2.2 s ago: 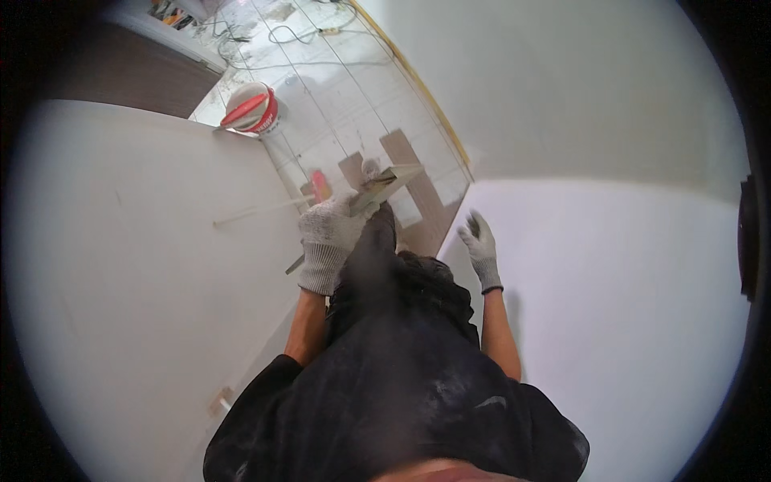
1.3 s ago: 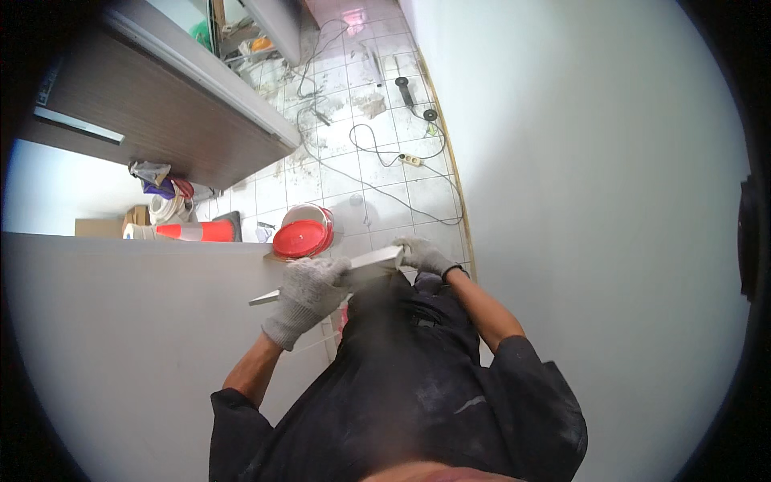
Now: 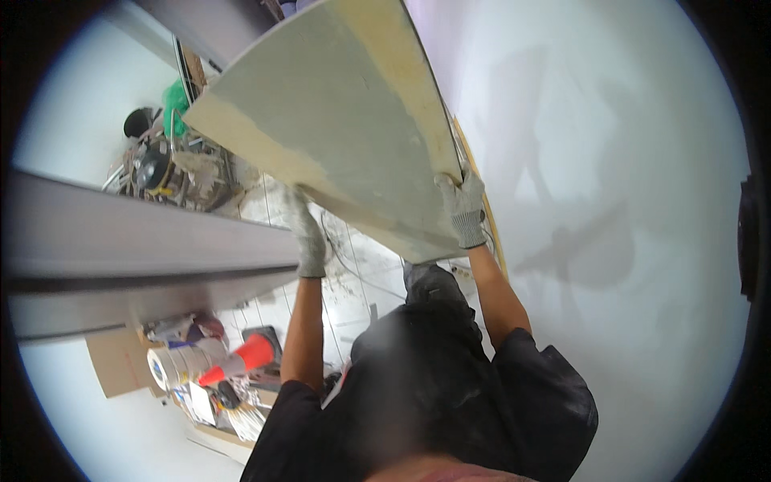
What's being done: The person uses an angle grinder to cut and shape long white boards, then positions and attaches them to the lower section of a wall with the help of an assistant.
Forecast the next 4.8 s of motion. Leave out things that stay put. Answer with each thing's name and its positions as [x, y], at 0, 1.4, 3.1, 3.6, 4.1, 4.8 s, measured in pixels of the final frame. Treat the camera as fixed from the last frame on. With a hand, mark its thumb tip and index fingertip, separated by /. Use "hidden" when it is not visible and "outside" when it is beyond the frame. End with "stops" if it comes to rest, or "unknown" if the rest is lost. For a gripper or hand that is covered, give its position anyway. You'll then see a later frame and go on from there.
long gray board with yellow edges: [355, 151] [375, 69] [398, 154] [398, 161] [398, 158] [406, 163]
left hand: [294, 189]/[292, 179] [338, 69]/[343, 77] [377, 141]/[374, 148] [389, 150]/[391, 141] [384, 129]/[382, 115] [384, 106]/[382, 103]
right hand: [433, 173]/[449, 176] [394, 64]/[411, 75] [410, 138]/[422, 135] [439, 199]/[447, 204] [456, 221]/[469, 215] [446, 240]/[445, 248]

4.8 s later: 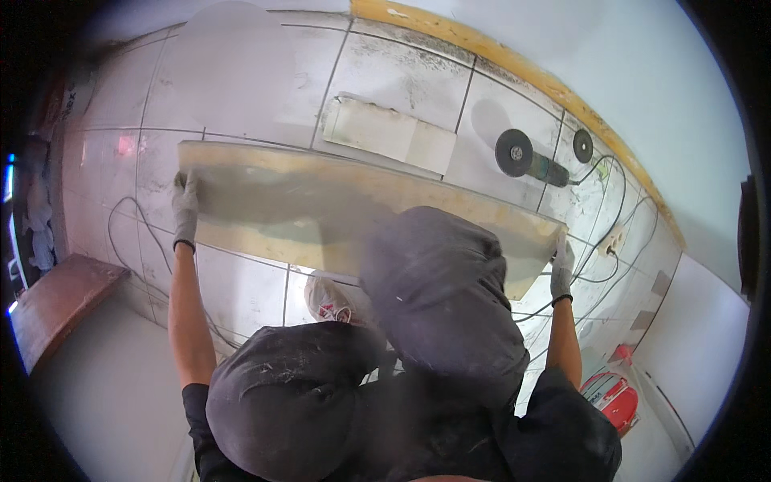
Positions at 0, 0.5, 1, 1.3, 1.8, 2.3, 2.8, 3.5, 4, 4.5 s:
long gray board with yellow edges: [367, 208] [373, 247] [392, 227] [387, 225] [384, 229] [383, 229] [325, 215] [313, 204] [301, 212] [301, 212]
teal corded angle grinder: [536, 165] [536, 165] [536, 165] [536, 165] [536, 165] [536, 165] [536, 165] [536, 165] [536, 165] [521, 150]
left hand: [191, 174]/[184, 172] [155, 195]/[156, 185] [173, 157]/[185, 164] [191, 151]/[182, 155] [303, 143]/[290, 136] [301, 153]/[294, 144] [321, 163]/[311, 152] [327, 158]/[320, 124] [251, 172]/[245, 158] [330, 121]/[323, 110]
right hand: [564, 231]/[562, 233] [580, 278]/[571, 270] [566, 241]/[557, 239] [543, 235]/[557, 241] [542, 232]/[558, 239] [518, 229]/[548, 218] [457, 230]/[474, 195] [466, 213]/[484, 183] [537, 197]/[550, 169] [527, 169]/[534, 138]

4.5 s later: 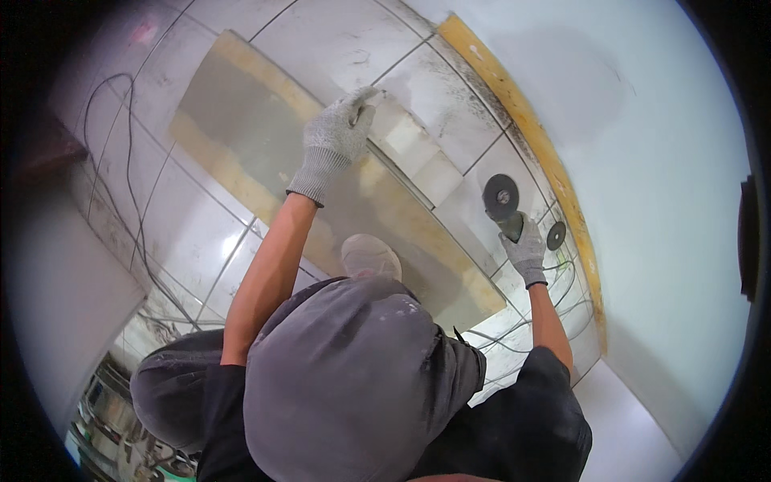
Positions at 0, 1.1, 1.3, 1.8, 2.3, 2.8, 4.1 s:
teal corded angle grinder: [508, 217] [424, 109] [426, 110] [418, 111] [406, 104] [266, 58] [230, 56]
left hand: [373, 108]/[370, 94] [396, 99]/[426, 99] [398, 97]/[428, 101] [390, 98]/[422, 105] [372, 96]/[402, 96] [265, 46]/[281, 54] [218, 47]/[235, 48]
right hand: [503, 236]/[522, 212] [420, 145]/[417, 122] [418, 148]/[415, 127] [412, 145]/[407, 129] [393, 138]/[398, 115] [261, 84]/[265, 62] [221, 82]/[237, 66]

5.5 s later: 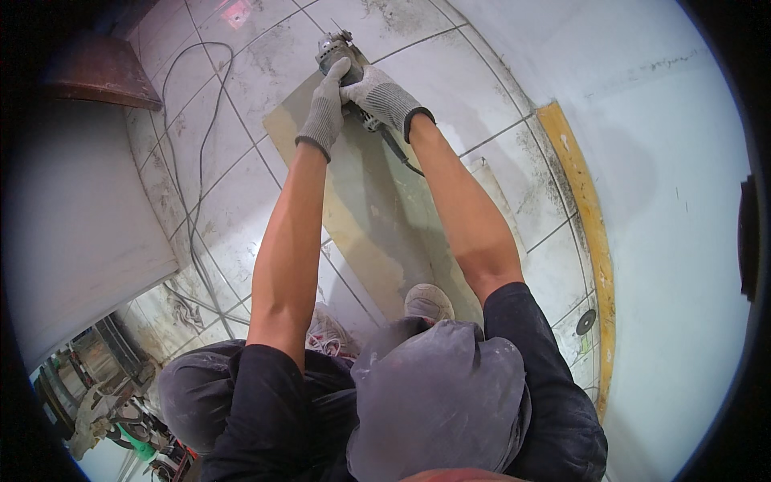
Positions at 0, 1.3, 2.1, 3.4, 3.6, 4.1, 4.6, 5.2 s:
teal corded angle grinder: [348, 74] [350, 82] [365, 103] [376, 104] [373, 113] [374, 109] [383, 117] [387, 130]
left hand: [340, 61]/[351, 71] [346, 69]/[357, 77] [365, 89]/[375, 100] [370, 95]/[381, 105] [371, 102]/[383, 112] [372, 99]/[380, 108] [378, 110]/[390, 122] [386, 121]/[395, 133]
right hand: [337, 98]/[352, 91] [341, 105]/[352, 95] [362, 130]/[376, 109] [367, 137]/[381, 121] [370, 146]/[384, 126] [367, 139]/[380, 124] [377, 151]/[389, 131] [384, 161]/[396, 143]

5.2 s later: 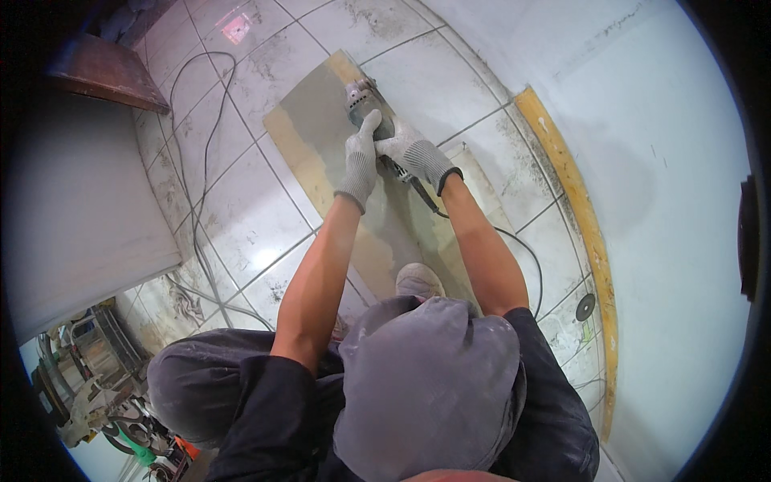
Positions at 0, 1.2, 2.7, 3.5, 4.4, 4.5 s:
teal corded angle grinder: [377, 122] [386, 129] [391, 137] [403, 161] [407, 169] [409, 171]
left hand: [376, 113]/[386, 126] [382, 120]/[392, 134] [388, 129]/[398, 144] [409, 156]/[411, 168] [407, 165]/[409, 172] [408, 167]/[411, 173]
right hand: [374, 147]/[387, 134] [381, 158]/[393, 143] [388, 167]/[400, 154] [406, 194]/[412, 176] [411, 204]/[416, 179] [412, 205]/[417, 181]

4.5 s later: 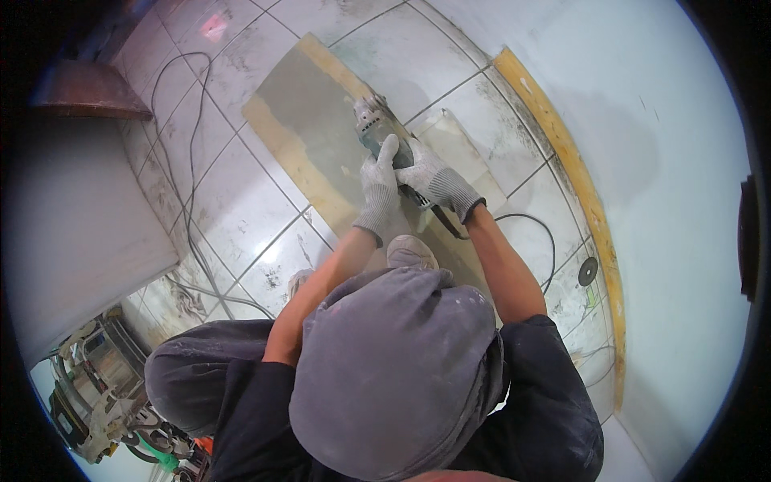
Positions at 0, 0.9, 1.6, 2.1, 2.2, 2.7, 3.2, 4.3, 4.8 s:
long gray board with yellow edges: [358, 177] [358, 177] [358, 177] [358, 177] [358, 177] [358, 177] [358, 177] [443, 234] [435, 267]
teal corded angle grinder: [388, 142] [396, 155] [400, 159] [415, 180] [417, 182] [406, 143] [424, 71] [480, 123] [469, 186]
left hand: [386, 138]/[392, 145] [398, 150]/[399, 160] [403, 155]/[405, 164] [419, 174]/[416, 180] [420, 175]/[419, 181] [414, 137]/[408, 142] [395, 152]/[368, 132] [393, 184]/[371, 157] [392, 188]/[372, 165]
right hand: [392, 175]/[397, 151] [400, 187]/[406, 167] [405, 194]/[410, 171] [416, 212]/[422, 184] [418, 214]/[424, 184] [409, 177]/[411, 150] [418, 98]/[428, 92] [476, 165]/[476, 128] [466, 208]/[459, 174]

